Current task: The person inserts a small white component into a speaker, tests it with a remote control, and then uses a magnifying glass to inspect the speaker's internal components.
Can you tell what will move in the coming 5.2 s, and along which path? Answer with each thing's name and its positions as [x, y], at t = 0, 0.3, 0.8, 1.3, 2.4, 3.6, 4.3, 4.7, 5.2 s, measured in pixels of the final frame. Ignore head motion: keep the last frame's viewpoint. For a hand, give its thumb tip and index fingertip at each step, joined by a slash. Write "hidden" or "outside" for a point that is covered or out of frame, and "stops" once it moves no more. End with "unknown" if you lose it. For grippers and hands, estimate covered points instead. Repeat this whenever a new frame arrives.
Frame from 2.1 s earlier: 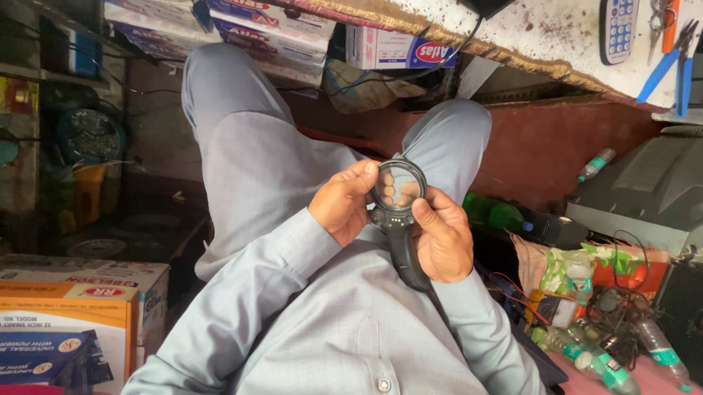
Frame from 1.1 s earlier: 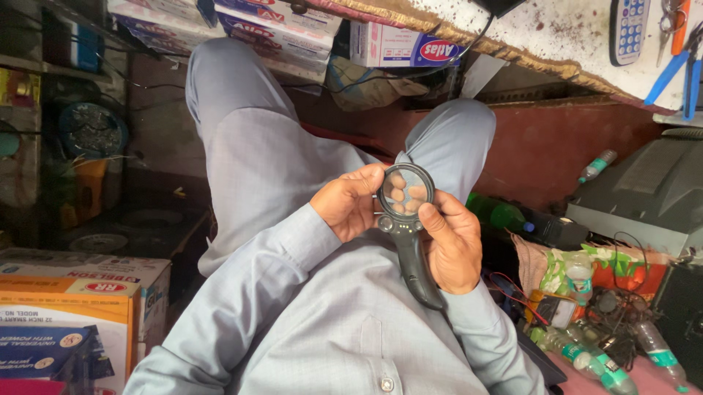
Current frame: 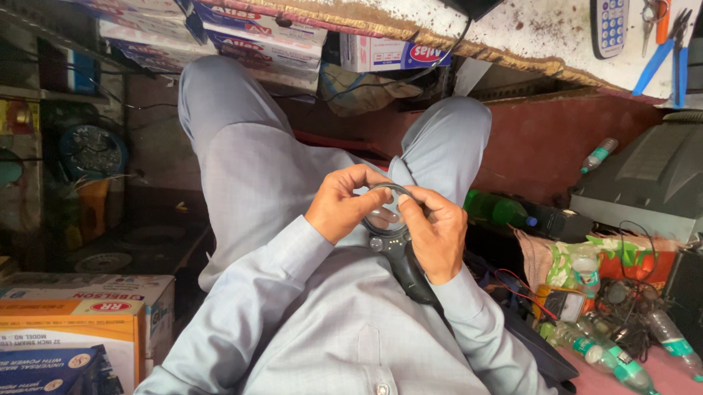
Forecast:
black magnifying glass: [395, 240] [391, 238] [388, 237] [386, 230] [384, 223] [323, 229] [286, 222] [284, 208] [288, 205]
left hand: [385, 193]/[388, 190] [380, 191]/[381, 189] [376, 186]/[379, 187] [371, 184]/[374, 180] [369, 182]/[369, 180] [305, 209]/[306, 185] [267, 202]/[275, 168] [266, 185]/[281, 159] [273, 185]/[286, 151]
right hand: [404, 199]/[399, 191] [398, 195]/[390, 196] [395, 197]/[384, 193] [398, 201]/[386, 190] [388, 202]/[390, 211] [325, 100]/[323, 82] [279, 81]/[287, 67] [298, 92]/[299, 70] [328, 71]/[331, 62]

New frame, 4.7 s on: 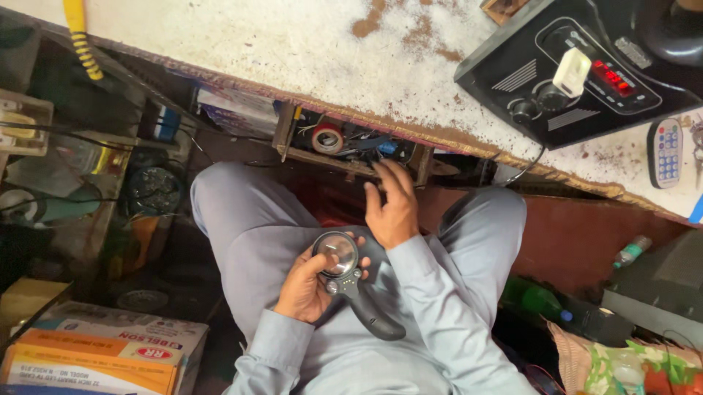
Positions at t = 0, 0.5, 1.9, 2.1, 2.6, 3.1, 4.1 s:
black magnifying glass: [347, 284] [350, 281] [347, 270] stops
wooden tool drawer: [351, 143] [353, 147] [354, 167] [345, 169] stops
red tape roll: [326, 138] [326, 138] [326, 138] [326, 138] [326, 138] [316, 174] [320, 183]
left hand: [335, 260]/[349, 236] [340, 260]/[353, 229] [342, 248]/[351, 223] [341, 246]/[348, 224] [340, 247]/[341, 216] [336, 245]/[332, 214] [338, 246]/[335, 212]
right hand: [374, 181]/[379, 164] [402, 167]/[406, 159] [365, 221]/[366, 205] [399, 215]/[398, 203] [401, 213]/[399, 205] [340, 169]/[313, 164] [399, 179]/[398, 170]

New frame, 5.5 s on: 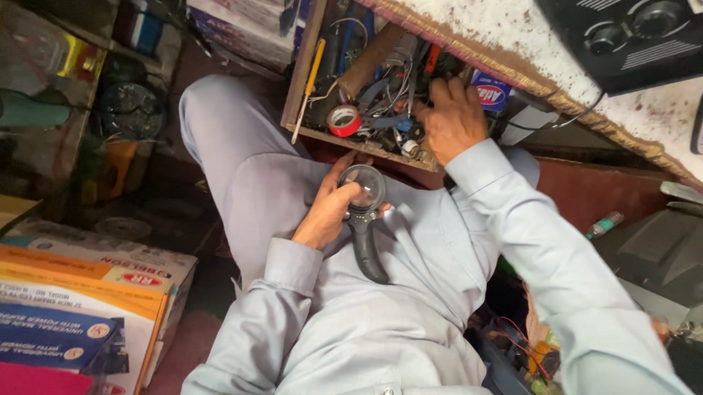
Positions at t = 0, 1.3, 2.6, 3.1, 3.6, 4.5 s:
black magnifying glass: [361, 216] [377, 181] [350, 127] [418, 217] [435, 260] [435, 278]
wooden tool drawer: [373, 99] [390, 73] hidden hidden hidden hidden
amber screwdriver handle: hidden hidden outside hidden hidden [549, 224]
left hand: [359, 191]/[359, 153] [381, 157]/[390, 127] [351, 94]/[364, 87] [414, 185]/[429, 156] [444, 216]/[453, 203] [459, 218]/[464, 233]
right hand: [425, 120]/[417, 110] [458, 89]/[478, 78] outside outside [693, 254]/[692, 245] [559, 227]/[566, 209]

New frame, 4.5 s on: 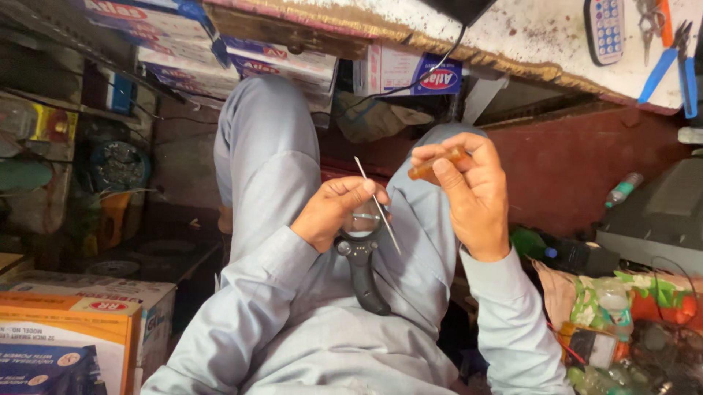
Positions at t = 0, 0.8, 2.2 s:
black magnifying glass: [359, 247] [363, 239] [376, 257]
amber screwdriver handle: [437, 165] [426, 251] [500, 217]
metal screwdriver shaft: [377, 204] [370, 193] [432, 222]
left hand: [368, 183]/[380, 198] [352, 171]/[369, 186] [369, 185]/[402, 213]
right hand: [444, 165]/[449, 146] [418, 258]/[446, 253] [485, 219]/[522, 194]

